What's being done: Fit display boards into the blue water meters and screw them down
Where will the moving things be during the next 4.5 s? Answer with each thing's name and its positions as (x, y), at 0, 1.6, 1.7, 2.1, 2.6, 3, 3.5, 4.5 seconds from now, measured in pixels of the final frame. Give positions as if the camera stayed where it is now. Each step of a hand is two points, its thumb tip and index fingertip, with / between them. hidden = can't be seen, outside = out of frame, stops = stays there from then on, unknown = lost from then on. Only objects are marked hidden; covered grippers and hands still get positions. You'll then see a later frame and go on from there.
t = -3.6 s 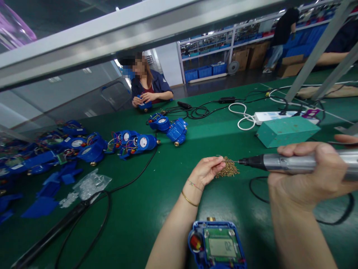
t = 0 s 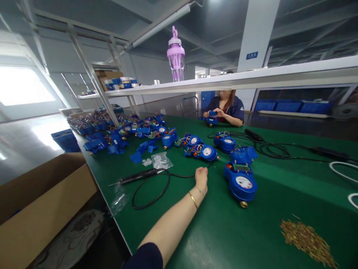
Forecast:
blue water meter with loose wires: (204, 153) outside outside outside outside outside outside outside
green display board in blue holder: hidden (268, 261) (271, 257) (278, 256) outside outside outside outside

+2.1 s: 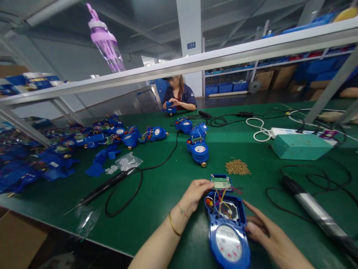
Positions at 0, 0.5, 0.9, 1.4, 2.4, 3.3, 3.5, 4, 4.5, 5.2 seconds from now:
green display board in blue holder: (222, 183) (229, 182) (231, 182) (232, 183) (232, 184) stops
left hand: (219, 184)/(215, 189) (221, 186)/(219, 181) (222, 192)/(220, 195) (224, 195)/(224, 197) (222, 197)/(222, 200) (224, 197)/(222, 202) (226, 198)/(223, 203) (225, 199)/(222, 201) (223, 198)/(221, 202) (223, 200)/(219, 203)
right hand: (243, 221)/(241, 204) (234, 188)/(231, 187) (238, 192)/(236, 188) (238, 194)/(236, 190) (237, 193)/(237, 190) stops

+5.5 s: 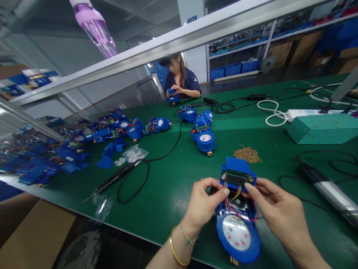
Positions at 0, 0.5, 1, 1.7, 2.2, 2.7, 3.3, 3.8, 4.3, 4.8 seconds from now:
green display board in blue holder: (238, 176) (237, 178) (237, 180) (236, 183) (230, 180) (230, 179) (230, 181) (227, 181) stops
left hand: (229, 191)/(224, 194) (233, 192)/(225, 197) (231, 192)/(224, 198) (232, 199)/(232, 168) (229, 194)/(222, 166) (227, 192)/(223, 168) (227, 194)/(223, 169) (227, 195)/(218, 168) (228, 195)/(218, 171) (228, 197)/(217, 172)
right hand: (244, 187)/(245, 182) (243, 185)/(244, 182) (243, 185)/(243, 182) (244, 186)/(238, 188) (243, 213)/(236, 209) (236, 194)/(233, 198) (238, 195)/(235, 200) (236, 195)/(234, 199) (231, 195)/(232, 199) (232, 194)/(232, 200)

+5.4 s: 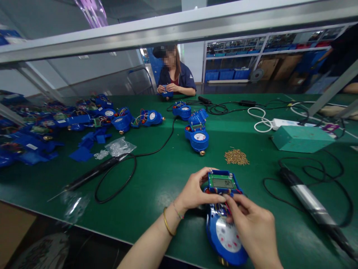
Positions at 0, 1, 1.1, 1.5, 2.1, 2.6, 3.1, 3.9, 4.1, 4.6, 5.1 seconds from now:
left hand: (228, 202)/(221, 175) (231, 199)/(218, 177) (231, 198)/(218, 177) (231, 195)/(218, 175) (229, 196)/(217, 174) (230, 195)/(218, 173) (230, 196)/(219, 171) (227, 194)/(214, 172) (227, 193)/(214, 172) (231, 198)/(217, 174) (228, 198)/(215, 175)
right hand: (226, 198)/(224, 204) (227, 198)/(224, 204) (228, 197)/(224, 204) (227, 201)/(223, 203) (232, 199)/(232, 189) (235, 191)/(230, 190) (240, 190)/(244, 206) (236, 181)/(234, 187) (234, 183)/(233, 189) (235, 191)/(229, 187) (232, 191)/(229, 193)

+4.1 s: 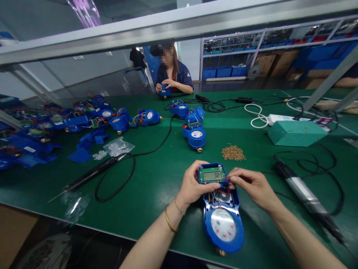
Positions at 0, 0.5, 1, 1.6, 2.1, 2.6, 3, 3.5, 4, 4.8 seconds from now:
green display board in blue holder: (212, 175) (215, 178) (213, 178) (214, 177) (216, 181) (215, 181) (214, 180) stops
left hand: (222, 187)/(210, 168) (225, 192)/(213, 170) (223, 192)/(211, 170) (223, 191)/(212, 170) (225, 193)/(214, 173) (224, 195)/(214, 173) (223, 192)/(214, 172) stops
right hand: (229, 177)/(228, 184) (230, 185)/(224, 182) (227, 185)/(224, 187) (217, 208)/(220, 188) (220, 194)/(223, 200) (227, 192)/(226, 201) (222, 196)/(224, 201) (233, 208)/(238, 201) (217, 207)/(210, 204) (232, 196)/(229, 193)

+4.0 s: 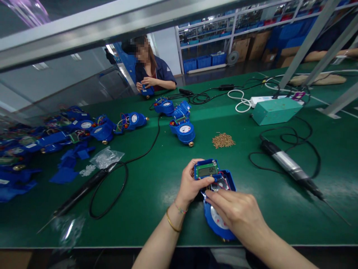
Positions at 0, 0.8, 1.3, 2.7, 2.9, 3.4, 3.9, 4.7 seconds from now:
green display board in blue holder: (206, 170) (206, 171) (207, 172) (223, 187) (227, 189) (226, 187) (225, 188) (226, 185)
left hand: (216, 180)/(205, 164) (216, 180)/(205, 164) (216, 182)/(205, 164) (233, 206)/(229, 174) (235, 207)/(232, 173) (235, 205)/(230, 173) (233, 210)/(228, 174) (241, 203)/(228, 175)
right hand: (212, 197)/(206, 195) (225, 183)/(222, 181) (224, 176)/(218, 180) (230, 187)/(220, 189) stops

